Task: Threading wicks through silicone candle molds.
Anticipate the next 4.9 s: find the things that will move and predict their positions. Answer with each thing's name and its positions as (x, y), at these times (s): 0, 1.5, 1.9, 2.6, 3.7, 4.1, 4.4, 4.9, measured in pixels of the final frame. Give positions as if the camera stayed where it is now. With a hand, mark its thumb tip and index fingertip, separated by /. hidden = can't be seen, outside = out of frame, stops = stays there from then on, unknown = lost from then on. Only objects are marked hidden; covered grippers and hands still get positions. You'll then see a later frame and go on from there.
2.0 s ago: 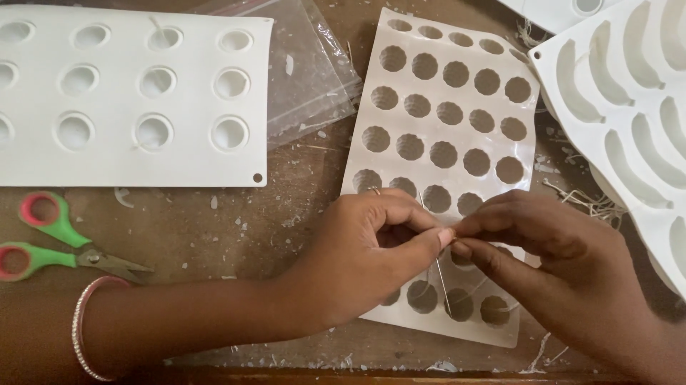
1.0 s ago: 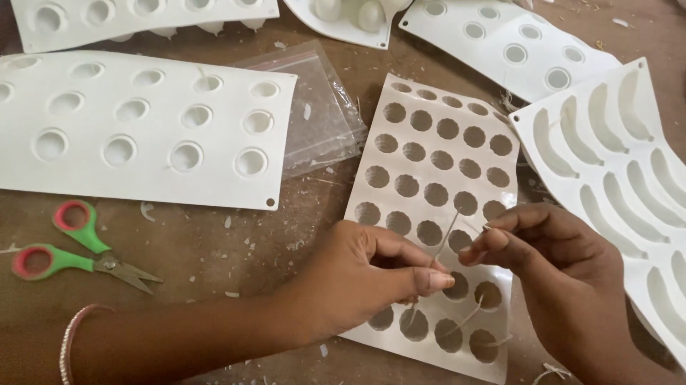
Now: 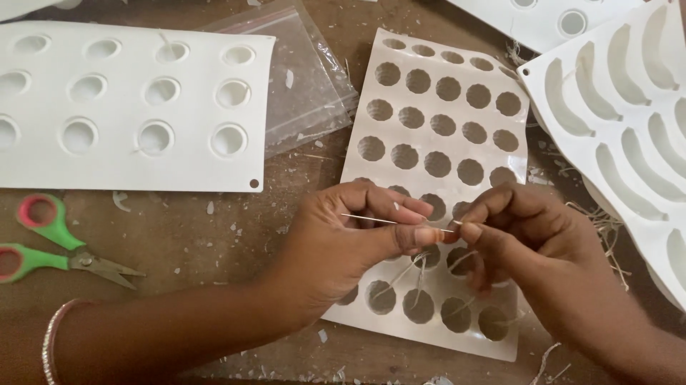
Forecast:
long metal needle: (394, 222) (451, 258) stops
short white wick: (458, 222) (476, 226) (469, 229) (465, 231) stops
left hand: (419, 231)/(413, 229) (443, 273)/(452, 269) (439, 274)/(453, 268) stops
right hand: (480, 226)/(474, 225) (493, 229)/(485, 227) (481, 236)/(473, 239) (473, 241)/(468, 236) (473, 240)/(467, 237) (476, 238)/(464, 239) (474, 241)/(468, 238) (470, 243)/(466, 240)

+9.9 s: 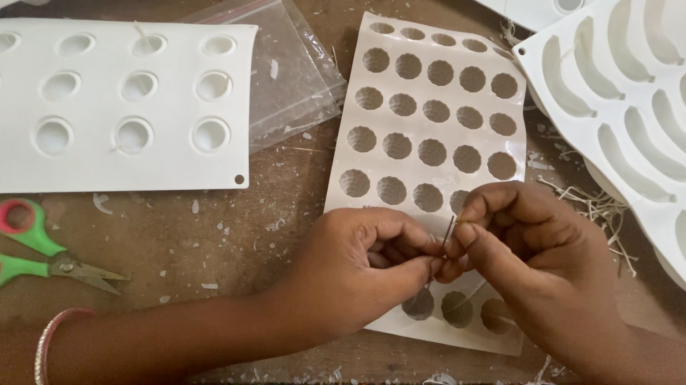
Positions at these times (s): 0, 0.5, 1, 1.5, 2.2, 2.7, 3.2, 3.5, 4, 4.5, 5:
long metal needle: (442, 251) (440, 251) (440, 250) (441, 251) (440, 252) (441, 251) (444, 250) (442, 254) (434, 264) stops
left hand: (432, 267)/(445, 263) (431, 265)/(446, 259) (430, 266)/(444, 259) (433, 267)/(447, 260) (433, 267)/(446, 263) (432, 265)/(444, 261) (433, 265)/(445, 262) (436, 268)/(442, 230) (441, 245)/(449, 226) (440, 247)/(447, 228) (436, 245)/(436, 228)
right hand: (465, 235)/(460, 226) (468, 234)/(461, 225) (468, 232)/(458, 224) (467, 231)/(460, 224) (464, 234)/(462, 226) (465, 232)/(461, 223) (463, 239)/(455, 222) (465, 241)/(455, 233) stops

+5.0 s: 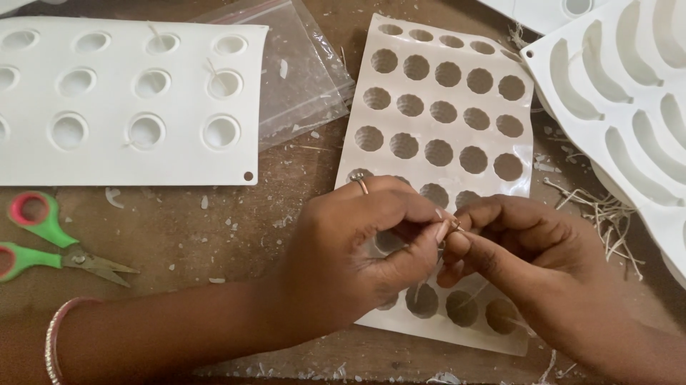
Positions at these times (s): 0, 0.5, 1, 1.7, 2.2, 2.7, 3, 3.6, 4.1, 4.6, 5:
beige silicone mold with scalloped cavities: (436, 174) (436, 174) (436, 174) (436, 174) (436, 174) (453, 168) (465, 153) (457, 162) (460, 161) (459, 157) (463, 156)
long metal needle: (435, 261) (433, 268) (431, 266) (413, 264) (414, 265) outside (404, 383) (396, 326) (398, 319) stops
short white wick: (450, 221) (446, 214) (447, 214) (420, 207) (415, 303) outside outside outside outside outside outside
left hand: (438, 243)/(438, 226) (435, 228)/(442, 217) (442, 239)/(453, 215) (415, 200)/(416, 218) (415, 195)/(399, 216) (353, 294)/(354, 272) (377, 231)/(382, 232) (373, 228)/(346, 252) (370, 225)/(359, 247) (371, 222)/(362, 244) (372, 220)/(358, 248)
right hand: (466, 243)/(453, 235) (464, 240)/(450, 232) (461, 235)/(452, 234) (456, 275)/(408, 248) (428, 264)/(409, 254) (510, 383)/(507, 378) (423, 351)/(424, 333) (397, 327)/(395, 320) stops

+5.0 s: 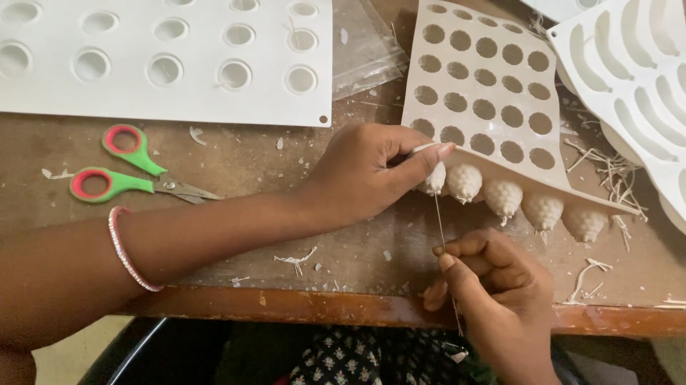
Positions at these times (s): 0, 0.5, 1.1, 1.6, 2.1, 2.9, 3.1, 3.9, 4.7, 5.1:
beige silicone mold with scalloped cavities: (489, 126) (490, 123) (497, 128) (499, 131) (496, 132) (495, 133) (494, 133) (498, 135) (494, 141) (494, 142)
long metal needle: (446, 259) (444, 253) (455, 252) (456, 253) (455, 253) (454, 252) (452, 251) (454, 244) stops
short white wick: (459, 353) (458, 361) (464, 366) stops
left hand: (443, 152)/(420, 186) (450, 171)/(455, 150) (461, 197)/(473, 152) (462, 200)/(477, 152) (461, 203)/(479, 159) (461, 203)/(475, 161) (458, 204)/(475, 159) (463, 209)/(473, 170) (470, 229)/(489, 200) (471, 232)/(489, 198)
right hand: (448, 261)/(443, 258) (447, 261)/(442, 255) (458, 263)/(453, 251) (459, 263)/(453, 250) (459, 264)/(452, 251) (458, 264)/(450, 252) (457, 263)/(449, 251) (456, 262)/(452, 248) (462, 259)/(455, 248) (465, 256)/(460, 244)

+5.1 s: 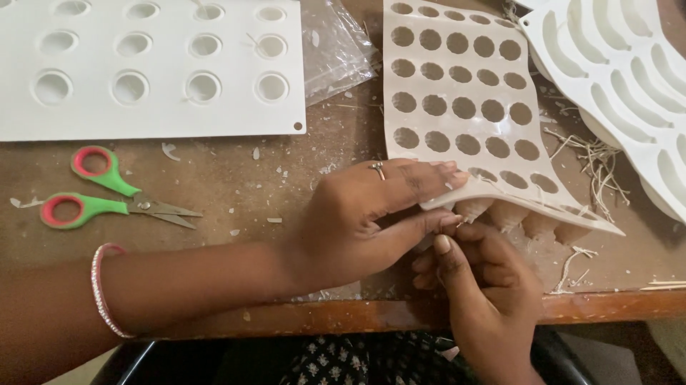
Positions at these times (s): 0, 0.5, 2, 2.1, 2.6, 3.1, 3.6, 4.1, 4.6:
beige silicone mold with scalloped cavities: (468, 128) (469, 128) (468, 126) (471, 127) (467, 127) (468, 128) (469, 114) (465, 122) (464, 127)
long metal needle: (438, 233) (436, 233) (435, 210) (443, 201) (444, 191) (446, 181) (447, 169) stops
short white wick: (449, 350) (450, 351) (448, 347) (450, 346) (427, 251) (429, 263) (450, 239) (441, 245) (438, 261)
left hand: (446, 220)/(461, 185) (441, 209)/(460, 179) (436, 209)/(457, 189) (437, 217)/(462, 199) (451, 227)/(456, 223) (445, 228)/(428, 208) (438, 220)/(430, 208) (430, 217)/(442, 195) (426, 227)/(443, 201)
right hand: (447, 244)/(441, 232) (439, 250)/(431, 235) (437, 254)/(426, 241) (442, 251)/(430, 240) (475, 205)/(461, 197) (451, 201)/(436, 217) (453, 162)/(441, 186) (451, 147)/(438, 167) (454, 145)/(440, 162)

